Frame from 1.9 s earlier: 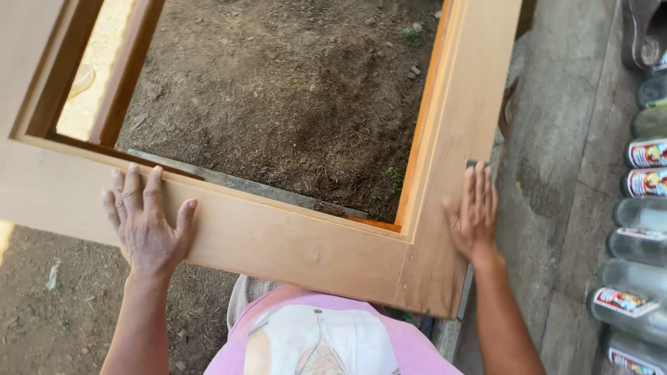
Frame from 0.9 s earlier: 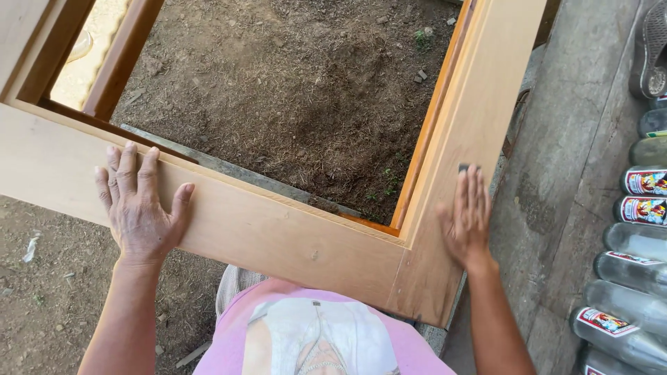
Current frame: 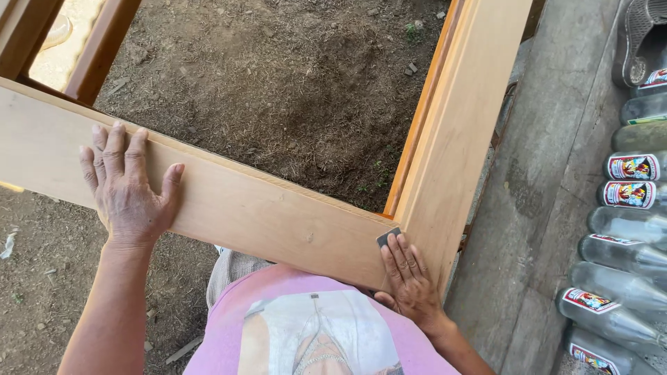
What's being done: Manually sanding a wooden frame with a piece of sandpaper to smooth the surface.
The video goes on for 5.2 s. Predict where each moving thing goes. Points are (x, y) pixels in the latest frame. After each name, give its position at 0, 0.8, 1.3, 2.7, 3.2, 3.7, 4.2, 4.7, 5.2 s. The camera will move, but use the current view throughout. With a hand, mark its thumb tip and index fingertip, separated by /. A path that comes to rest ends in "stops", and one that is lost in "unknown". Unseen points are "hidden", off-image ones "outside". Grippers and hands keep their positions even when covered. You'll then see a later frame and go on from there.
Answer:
dark gray folded sandpaper: (391, 241) (366, 226) (162, 178) outside outside outside outside outside outside
left hand: (180, 165)/(138, 134) (176, 164)/(132, 128) (87, 272)/(35, 259) outside (104, 368)/(107, 371) (112, 356)/(115, 362) (101, 344)/(104, 348) (77, 335)/(82, 337) outside
right hand: (378, 287)/(390, 239) (345, 273)/(368, 227) (160, 238)/(165, 184) outside outside outside outside outside outside

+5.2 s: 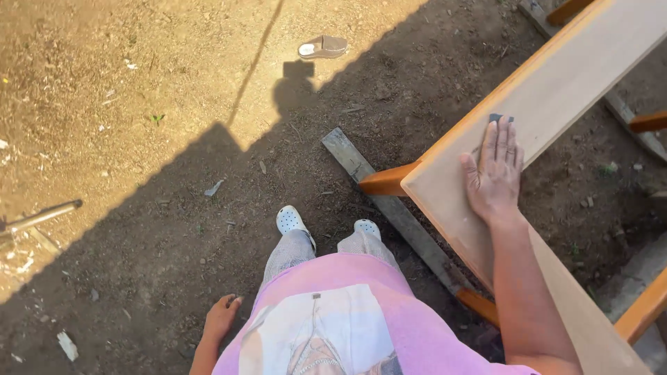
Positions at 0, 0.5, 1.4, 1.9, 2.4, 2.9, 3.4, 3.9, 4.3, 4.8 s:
dark gray folded sandpaper: (499, 121) (513, 128) (527, 128) outside (618, 60) outside outside outside outside outside
left hand: (241, 297)/(232, 293) (225, 208)/(216, 202) (322, 77)/(318, 71) outside outside outside outside outside outside outside
right hand: (464, 156)/(496, 123) (470, 152)/(508, 131) (477, 138)/(518, 129) (614, 7)/(655, 18) (575, 45)/(612, 60) outside outside outside outside outside

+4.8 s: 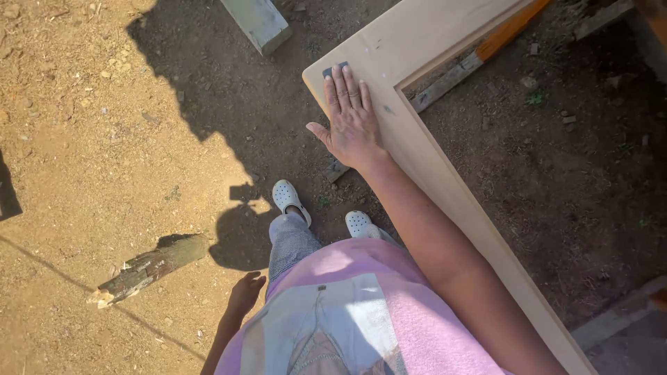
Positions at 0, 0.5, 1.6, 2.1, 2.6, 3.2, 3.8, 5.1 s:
dark gray folded sandpaper: (336, 73) (407, 99) (375, 25) (504, 177) (429, 68) (504, 140) (527, 174) (438, 75)
left hand: (264, 274)/(258, 269) (182, 196)/(181, 194) (198, 61)/(198, 60) (227, 30)/(229, 31) outside outside outside outside
right hand: (309, 123)/(333, 74) (357, 128)/(405, 104) (317, 38)/(371, 26) (464, 149)/(497, 191) (395, 27)/(424, 72) (493, 96)/(498, 153) (520, 134)/(519, 185) (424, 69)/(429, 80)

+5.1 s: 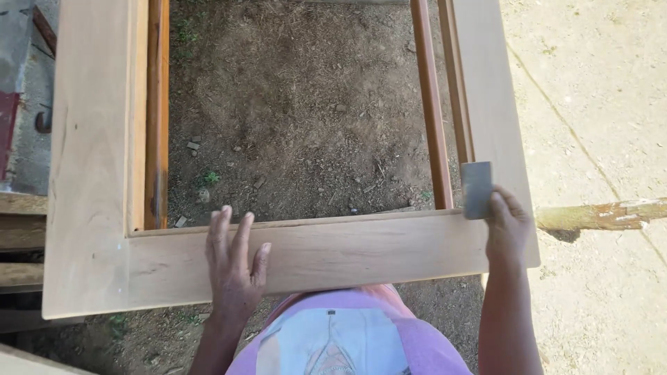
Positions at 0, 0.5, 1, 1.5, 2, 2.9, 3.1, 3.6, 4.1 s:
dark gray folded sandpaper: (477, 190) (355, 218) (441, 242) (449, 238) (522, 189) (485, 157) (446, 145) (262, 257) (103, 292)
left hand: (268, 245)/(246, 216) (331, 240)/(328, 218) (325, 246)/(312, 225) (434, 247)/(429, 215) (496, 192)/(490, 173) (467, 149)/(465, 135) (426, 138)/(424, 124) (246, 269)/(241, 261) (79, 303)/(76, 294)
right hand: (496, 197)/(491, 188) (380, 210)/(372, 202) (466, 253)/(456, 236) (459, 257)/(467, 229) (554, 284)/(572, 270) (513, 284)/(531, 258) (507, 223)/(521, 192) (485, 196)/(507, 168) (295, 256)/(296, 215)

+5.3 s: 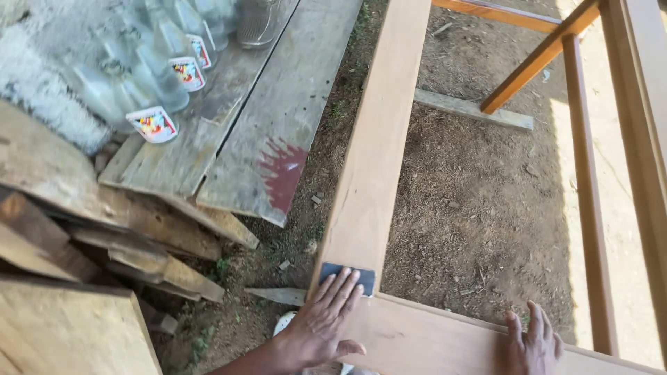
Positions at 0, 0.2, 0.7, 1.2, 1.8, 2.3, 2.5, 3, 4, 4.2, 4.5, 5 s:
dark gray folded sandpaper: (347, 279) (355, 214) (392, 97) (390, 121) (339, 318) (355, 185) (368, 136) (347, 245) (384, 249) (388, 143) (367, 184) (376, 84)
left hand: (365, 350)/(354, 282) (366, 276)/(363, 217) (413, 127)/(403, 97) (410, 158)/(401, 121) outside/(347, 322) (360, 227)/(366, 188) (378, 170)/(379, 140) (333, 312)/(354, 252) (348, 290)/(388, 254) (384, 189)/(398, 153) (350, 220)/(376, 181) (391, 121)/(386, 88)
right hand: (511, 314)/(534, 301) (511, 313)/(532, 304) (510, 311)/(520, 309) (510, 311)/(517, 312) (513, 317)/(517, 319) (505, 315)/(524, 311) (494, 316)/(521, 318) (487, 314)/(512, 318) (488, 319)/(501, 320) (489, 322)/(503, 322) stops

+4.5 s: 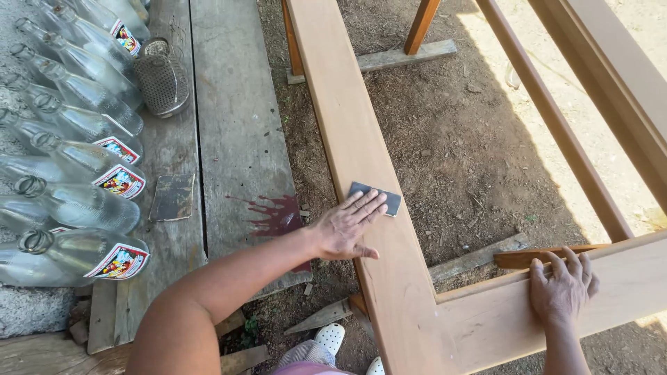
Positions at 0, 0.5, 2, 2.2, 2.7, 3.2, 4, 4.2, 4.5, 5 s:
dark gray folded sandpaper: (374, 199) (325, 91) (375, 162) (403, 238) (421, 259) (418, 336) (361, 208) (346, 137) (335, 76) (326, 28)
left hand: (379, 245)/(379, 190) (359, 122)/(335, 90) (410, 206)/(384, 159) (437, 303)/(415, 235) (445, 322)/(431, 256) outside/(426, 337) (388, 264)/(369, 208) (376, 178)/(355, 135) (367, 106)/(345, 73) (359, 50)/(338, 25)
right hand: (535, 261)/(545, 254) (536, 265)/(545, 256) (536, 260)/(543, 258) (536, 261)/(542, 256) (537, 259)/(541, 252) (541, 260)/(545, 259) (536, 261)/(539, 260) (537, 262)/(542, 262) (542, 261)/(545, 260) (547, 271)/(551, 265)

